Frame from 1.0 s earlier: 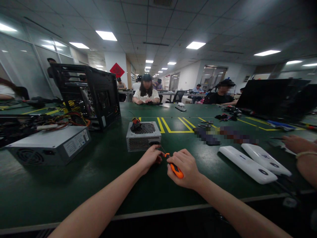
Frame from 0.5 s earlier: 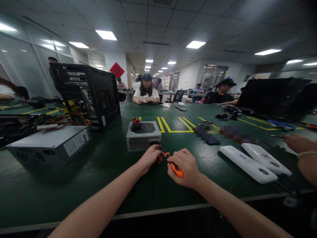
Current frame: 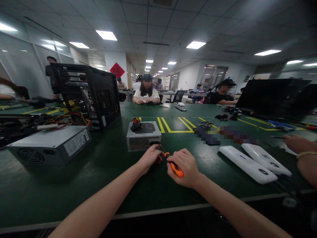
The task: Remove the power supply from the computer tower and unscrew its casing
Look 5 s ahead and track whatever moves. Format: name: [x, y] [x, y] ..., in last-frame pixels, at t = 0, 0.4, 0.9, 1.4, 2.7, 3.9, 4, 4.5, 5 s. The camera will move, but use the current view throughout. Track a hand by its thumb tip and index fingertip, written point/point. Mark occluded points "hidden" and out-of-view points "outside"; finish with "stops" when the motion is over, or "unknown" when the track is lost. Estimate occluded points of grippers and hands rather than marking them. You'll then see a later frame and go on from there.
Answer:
right hand: [169, 165]/[169, 164] [168, 164]/[169, 162] [166, 167]/[166, 163] [166, 166]/[165, 162] [166, 170]/[165, 167] [167, 168]/[166, 166] stops

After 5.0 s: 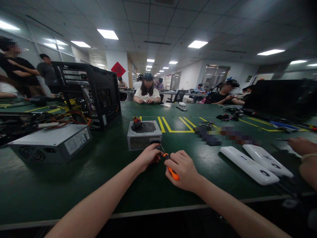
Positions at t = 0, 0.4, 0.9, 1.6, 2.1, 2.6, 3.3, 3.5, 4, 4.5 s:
orange and black screwdriver: [168, 163] [168, 162] [168, 162] [169, 163] [165, 164] [163, 163] [163, 164] [163, 162] [158, 165] [158, 163]
left hand: [161, 152]/[162, 145] [161, 152]/[162, 145] [161, 152]/[162, 145] [161, 153]/[162, 145] [157, 151]/[159, 147] [157, 153]/[159, 147] [157, 153]/[159, 149] [152, 151]/[153, 151] [149, 145]/[151, 132] [149, 145]/[152, 133]
right hand: [168, 168]/[166, 166] [167, 167]/[166, 165] [167, 166]/[166, 164] [168, 169]/[167, 166] [165, 169]/[162, 166] [163, 168]/[160, 165] [163, 172]/[160, 167] [163, 170]/[160, 163] [156, 173]/[157, 171] [155, 170]/[155, 165]

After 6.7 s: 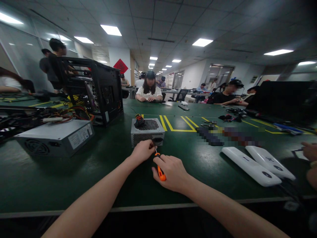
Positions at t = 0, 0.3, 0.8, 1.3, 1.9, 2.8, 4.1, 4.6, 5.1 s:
left hand: [155, 147]/[154, 149] [152, 143]/[156, 130] [152, 142]/[155, 130] [152, 141]/[155, 131] [156, 149]/[159, 147] stops
right hand: [154, 169]/[155, 165] [156, 167]/[155, 164] [158, 166]/[157, 164] [159, 164]/[159, 159] [161, 164]/[160, 163] [160, 163]/[159, 161] [159, 164]/[158, 159] [159, 163]/[160, 159] [160, 165]/[159, 161]

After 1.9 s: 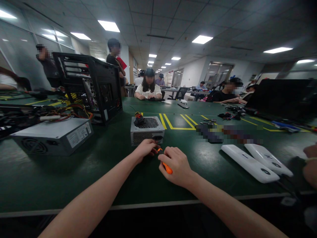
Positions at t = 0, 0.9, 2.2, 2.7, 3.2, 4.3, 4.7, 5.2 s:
right hand: [162, 162]/[161, 161] [161, 161]/[160, 159] [159, 162]/[159, 156] [160, 160]/[160, 157] [161, 163]/[160, 158] [160, 164]/[157, 162] [159, 169]/[156, 163] [162, 160]/[159, 158]

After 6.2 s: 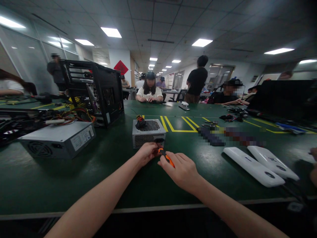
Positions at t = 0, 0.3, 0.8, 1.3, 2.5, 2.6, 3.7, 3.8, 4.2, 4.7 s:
orange and black screwdriver: [164, 154] [163, 155] [163, 155] [163, 156] [172, 155] [175, 155] [174, 155] [175, 155] [174, 155] [172, 156]
right hand: [165, 164]/[160, 159] [165, 163]/[159, 155] [166, 165]/[159, 158] [161, 164]/[160, 160] [176, 164]/[170, 159] [179, 164]/[174, 160] [179, 163]/[172, 158] [178, 161]/[174, 156] [178, 162]/[174, 157] [173, 162]/[171, 159]

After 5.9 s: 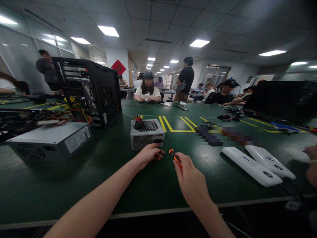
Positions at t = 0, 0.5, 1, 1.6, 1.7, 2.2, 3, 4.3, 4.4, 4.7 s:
orange and black screwdriver: [174, 156] [174, 156] [174, 156] [173, 157] [174, 156] [175, 157] [174, 157] [167, 159] stops
right hand: [177, 162]/[175, 157] [176, 161]/[175, 156] [175, 162]/[173, 156] [176, 163]/[173, 156] [176, 162]/[174, 156] [177, 162]/[176, 157] [176, 161]/[175, 157] [169, 163]/[165, 160] stops

